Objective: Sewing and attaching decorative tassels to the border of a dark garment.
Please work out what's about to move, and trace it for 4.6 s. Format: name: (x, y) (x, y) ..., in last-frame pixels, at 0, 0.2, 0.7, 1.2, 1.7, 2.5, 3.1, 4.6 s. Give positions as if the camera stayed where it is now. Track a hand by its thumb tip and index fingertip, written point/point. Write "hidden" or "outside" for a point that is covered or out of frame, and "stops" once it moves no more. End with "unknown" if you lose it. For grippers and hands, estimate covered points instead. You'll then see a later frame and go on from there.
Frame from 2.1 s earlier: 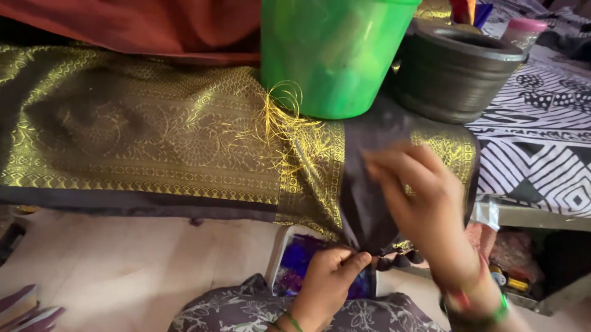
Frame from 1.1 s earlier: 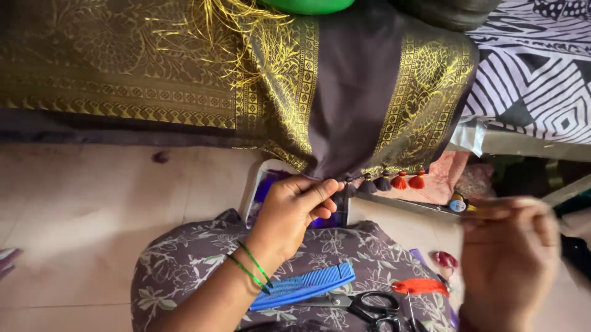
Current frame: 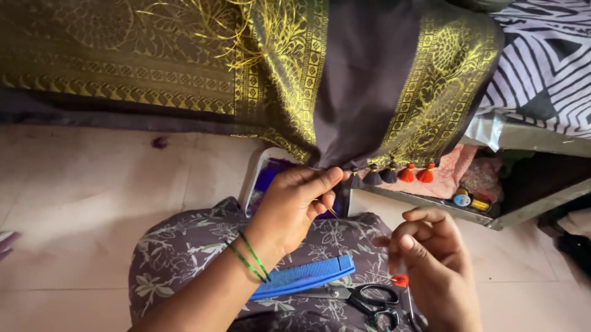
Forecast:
dark saree with gold border: (346, 78) (349, 85) (355, 87) (356, 77) (368, 75) (375, 76) (375, 75) (364, 80)
short gold thread: (331, 210) (337, 205) (357, 191) (339, 172) (355, 186) (358, 189) hidden (352, 178)
left hand: (334, 174)/(343, 180) (338, 180)/(342, 187) (347, 199)/(344, 206) (337, 183)/(336, 171) (351, 187)/(357, 186) (351, 185)/(350, 182) (351, 187)/(343, 181) (348, 181)/(344, 184)
right hand: (407, 240)/(409, 219) (401, 237)/(407, 207) (365, 176)/(358, 167) (345, 158)/(334, 154) (374, 200)/(362, 170) (354, 167)/(358, 158) (364, 175)/(345, 165) (361, 180)/(360, 180)

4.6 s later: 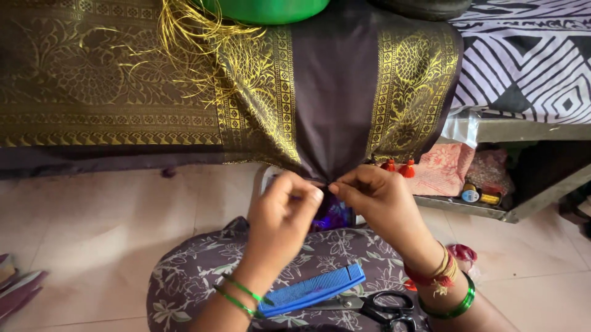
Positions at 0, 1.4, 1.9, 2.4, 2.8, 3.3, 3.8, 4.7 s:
left hand: (319, 193)/(316, 196) (328, 200)/(328, 202) (340, 217)/(334, 207) (306, 200)/(311, 183) (307, 177)/(299, 184) (332, 202)/(331, 195) (311, 198)/(314, 199) (313, 196)/(306, 199)
right hand: (336, 190)/(336, 190) (341, 200)/(338, 187) (338, 200)/(340, 195) (344, 194)/(347, 187) (353, 196)/(334, 188) (344, 213)/(341, 203) (327, 200)/(323, 179) (357, 201)/(357, 198)

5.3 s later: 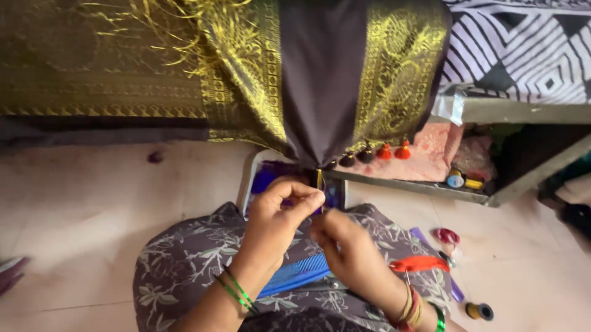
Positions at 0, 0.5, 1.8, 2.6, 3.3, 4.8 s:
short gold thread: (319, 182) (316, 172) (305, 173) (303, 171) hidden hidden
black-handled scissors: (347, 289) (347, 289) (401, 305) (384, 243) (398, 225) (416, 196)
left hand: (318, 199)/(315, 198) (309, 184)/(303, 182) (299, 184)/(300, 186) (290, 179)/(287, 182) (280, 145)/(283, 159) (313, 162)/(317, 157)
right hand: (328, 238)/(324, 233) (393, 331)/(381, 309) outside/(410, 328) (404, 288)/(400, 262) (430, 276)/(426, 254) (439, 247)/(457, 206)

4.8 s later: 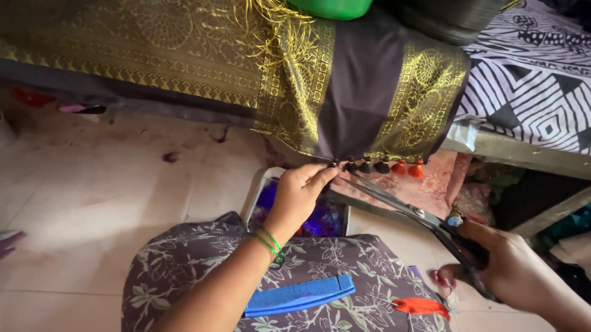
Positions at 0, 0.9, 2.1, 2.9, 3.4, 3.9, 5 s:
dark saree with gold border: (351, 88) (346, 88) (350, 91) (345, 89) (346, 92) (356, 136) (356, 136)
black-handled scissors: (427, 219) (373, 185) hidden hidden outside stops
red thread bundle on a needle: (421, 307) (421, 307) (421, 307) (421, 307) (421, 307) (421, 307) (414, 250)
dark thread bundle: (329, 180) (323, 192) (311, 203) (343, 215) (344, 232) outside outside
left hand: (335, 171)/(339, 168) (327, 181)/(336, 183) (304, 189)/(313, 190) (332, 163)/(334, 175) (332, 162)/(331, 170) (355, 195)/(348, 173) (365, 269)/(358, 270)
right hand: (443, 271)/(463, 235) (384, 237)/(402, 196) (395, 324)/(383, 316) (367, 192)/(362, 185) (346, 195)/(340, 205) (397, 309)/(388, 277) (494, 234)/(490, 232)

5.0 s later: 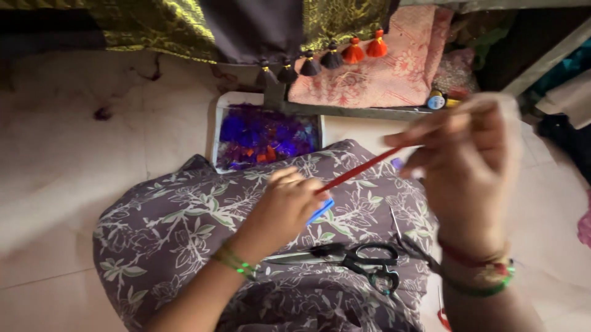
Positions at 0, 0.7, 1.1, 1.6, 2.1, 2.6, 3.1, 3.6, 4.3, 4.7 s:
dark saree with gold border: (249, 28) (249, 28) (249, 28) (249, 28) (249, 28) (249, 28) (249, 28) outside outside outside
blue comb: (316, 213) (316, 213) (257, 242) (531, 190) (436, 195) (424, 192) (308, 256) stops
red thread bundle on a needle: (362, 168) (336, 155) (326, 150) (530, 160) (436, 191) (410, 163) (323, 160) (283, 138) (258, 121) (243, 122)
left hand: (325, 199)/(319, 202) (288, 171)/(291, 162) (302, 129)/(309, 123) (455, 167)/(453, 167) (371, 196)/(375, 203) (357, 154)/(362, 159) (315, 156)/(318, 146) (295, 98)/(295, 104) (270, 101)/(279, 114) (268, 107)/(277, 114)
right hand: (460, 119)/(455, 117) (325, 183)/(318, 169) (316, 231)/(303, 219) (518, 227)/(521, 220) (459, 232)/(461, 233) (450, 222)/(446, 219) (337, 147)/(335, 140) (313, 115)/(311, 116) (301, 121)/(293, 119) (310, 113)/(303, 113)

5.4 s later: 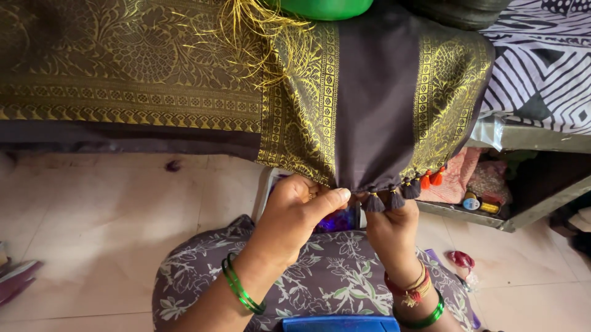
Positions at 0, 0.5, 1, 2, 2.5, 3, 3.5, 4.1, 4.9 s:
dark saree with gold border: (365, 101) (364, 103) (365, 106) (358, 100) (359, 102) (357, 98) (360, 98) (362, 101) (348, 123)
red thread bundle on a needle: (333, 219) (330, 222) (337, 217) (350, 207) (357, 199) (363, 172) (402, 148) (335, 236) (322, 220)
left hand: (343, 194)/(346, 200) (341, 184)/(342, 208) (356, 191)/(354, 212) (341, 183)/(356, 204) (347, 184)/(359, 201) (342, 174)/(354, 193) (337, 174)/(348, 192) (343, 200)/(351, 195) (328, 184)/(317, 198)
right hand: (365, 197)/(361, 197) (347, 202)/(345, 196) (388, 186)/(393, 173) (395, 165)/(393, 166) (389, 171)/(394, 173) (430, 128)/(433, 134) (554, 82)/(552, 93) (372, 273)/(349, 278) (338, 195)/(329, 204)

